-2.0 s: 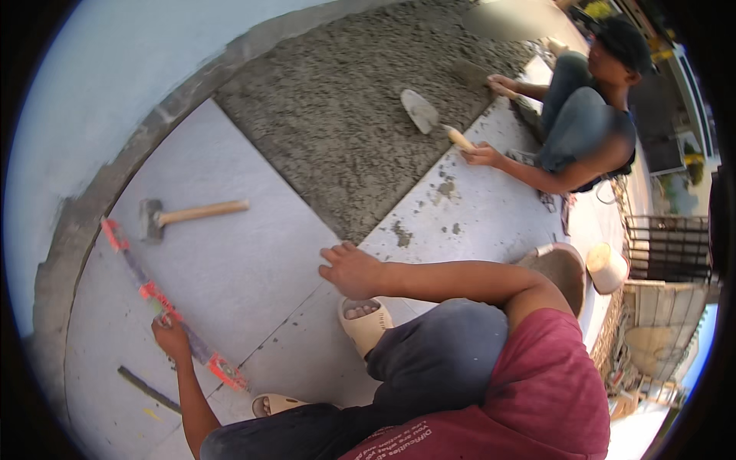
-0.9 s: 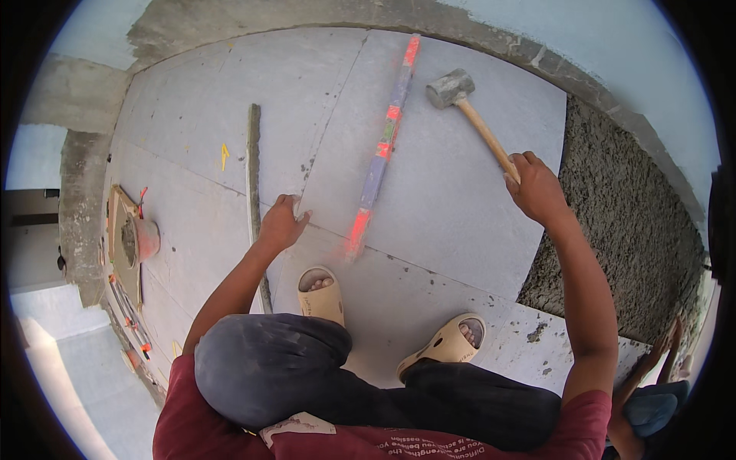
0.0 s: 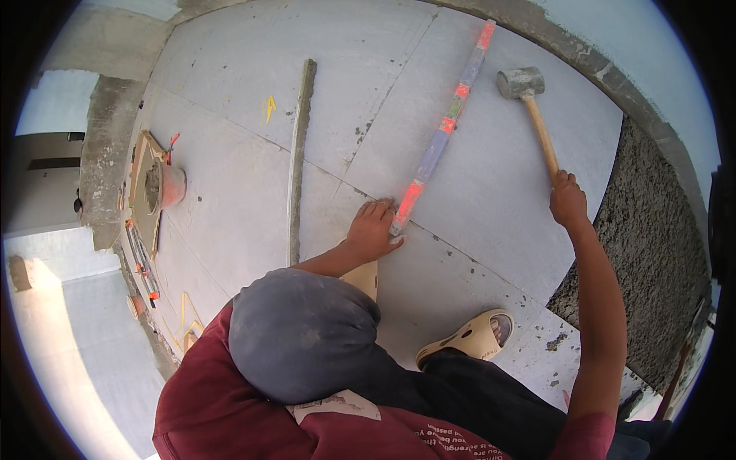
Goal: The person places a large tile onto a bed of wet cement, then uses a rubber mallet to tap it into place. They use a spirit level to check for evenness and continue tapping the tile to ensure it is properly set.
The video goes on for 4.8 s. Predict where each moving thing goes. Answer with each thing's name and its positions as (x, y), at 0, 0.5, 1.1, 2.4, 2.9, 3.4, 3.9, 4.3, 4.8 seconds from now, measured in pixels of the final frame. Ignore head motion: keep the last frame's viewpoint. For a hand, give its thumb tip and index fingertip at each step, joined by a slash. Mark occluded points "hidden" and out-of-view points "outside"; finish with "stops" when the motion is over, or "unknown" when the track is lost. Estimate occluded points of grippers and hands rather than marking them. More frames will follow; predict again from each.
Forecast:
rubber mallet with wooden handle: (536, 118) (550, 152) (564, 184) (530, 179) (531, 175) (543, 174) (536, 163) (535, 166) (632, 162)
long metal straightedge bar: (296, 190) (296, 190) (296, 190) (323, 244) hidden hidden hidden hidden hidden
right hand: (556, 191)/(561, 180) (562, 226)/(571, 214) (552, 232)/(552, 252) (545, 235)/(554, 245) (544, 232)/(551, 244) (547, 225)/(550, 242) (549, 201)/(552, 216) (544, 208)/(549, 230) (609, 232)/(584, 250)

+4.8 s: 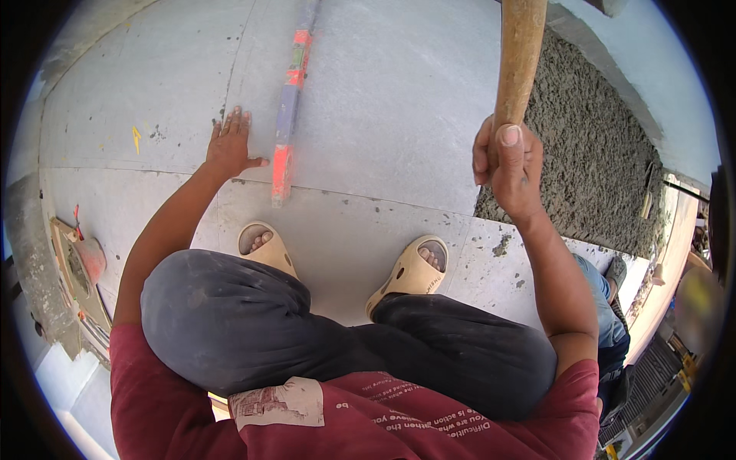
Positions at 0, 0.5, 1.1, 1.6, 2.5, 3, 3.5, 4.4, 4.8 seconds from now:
rubber mallet with wooden handle: (521, 46) (466, 25) (409, 10) outside (393, 37) (471, 93) (418, 109) (377, 115) (408, 78)
red and blue spirit level: (296, 76) (296, 76) (296, 76) (296, 76) (296, 76) (299, 75) (277, 74) (281, 61) (281, 61)
left hand: (263, 163)/(245, 113) (254, 160)/(239, 119) (285, 123)/(281, 61) (276, 125)/(272, 63) (272, 122)/(268, 59) (306, 72)/(287, 89) (284, 84)/(265, 91) (360, 218)/(321, 182) (361, 222)/(321, 182)
right hand: (506, 123)/(485, 151) (491, 81)/(472, 114) (433, 39)/(439, 58) (421, 8)/(428, 33) (430, 98)/(442, 132) (492, 151)/(491, 180) (458, 163)/(462, 191) (407, 151)/(425, 160) (419, 130)/(428, 142)

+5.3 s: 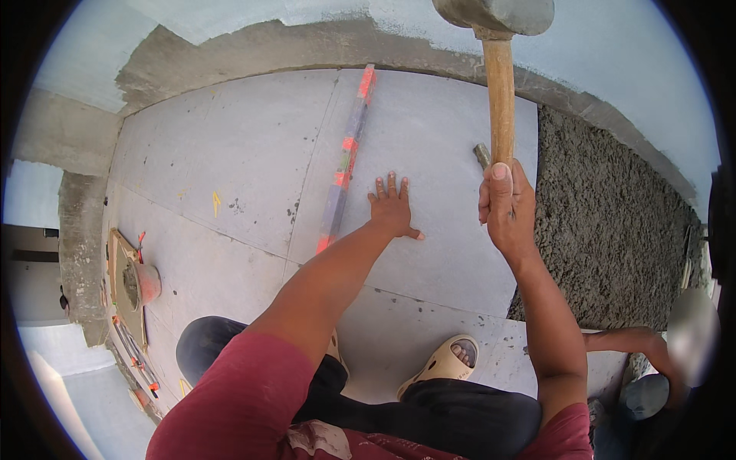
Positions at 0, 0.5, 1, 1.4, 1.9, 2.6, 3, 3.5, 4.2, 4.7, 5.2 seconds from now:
rubber mallet with wooden handle: (499, 75) (468, 109) (437, 153) (448, 171) (448, 171) (448, 171) (448, 171) (448, 171) (448, 171) (444, 161) (470, 168)
long metal straightedge bar: (483, 158) (483, 158) (483, 158) (483, 158) (597, 335) (607, 308) (590, 297) (559, 302) (595, 277) (606, 253) (606, 253)
left hand: (420, 239)/(402, 178) (419, 241)/(401, 179) (406, 233)/(391, 172) (404, 229)/(388, 171) unknown
right hand: (494, 164)/(488, 184) (473, 173)/(475, 190) (438, 196)/(445, 199) (540, 306)/(541, 308) (561, 401)/(572, 401) (561, 395)/(567, 395) (533, 402)/(541, 402) (491, 397)/(498, 398) (506, 350)/(518, 351) (452, 215)/(467, 204) (471, 206)/(477, 210)

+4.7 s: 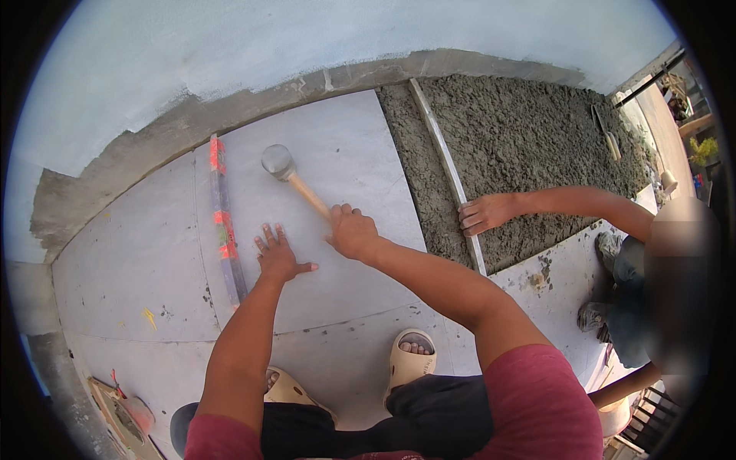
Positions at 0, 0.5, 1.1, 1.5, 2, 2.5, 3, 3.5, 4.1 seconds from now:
rubber mallet with wooden handle: (304, 190) (324, 185) (319, 165) (302, 151) (262, 122) (297, 144) (354, 223) (324, 166) (280, 167)
left hand: (317, 272)/(276, 227) (317, 270)/(276, 225) (316, 269)/(274, 224) (317, 260)/(280, 211) (319, 260)/(282, 212) (321, 269)/(281, 220) (327, 310)/(289, 254) (331, 306)/(280, 260) (333, 305)/(280, 266)
right hand: (334, 233)/(343, 216) (340, 218)/(350, 218) (368, 222)/(379, 215) (332, 189)/(352, 200) (295, 166)/(315, 173) (333, 193)/(353, 207) (392, 252)/(412, 257) (362, 210)/(379, 230) (322, 214)/(338, 228)

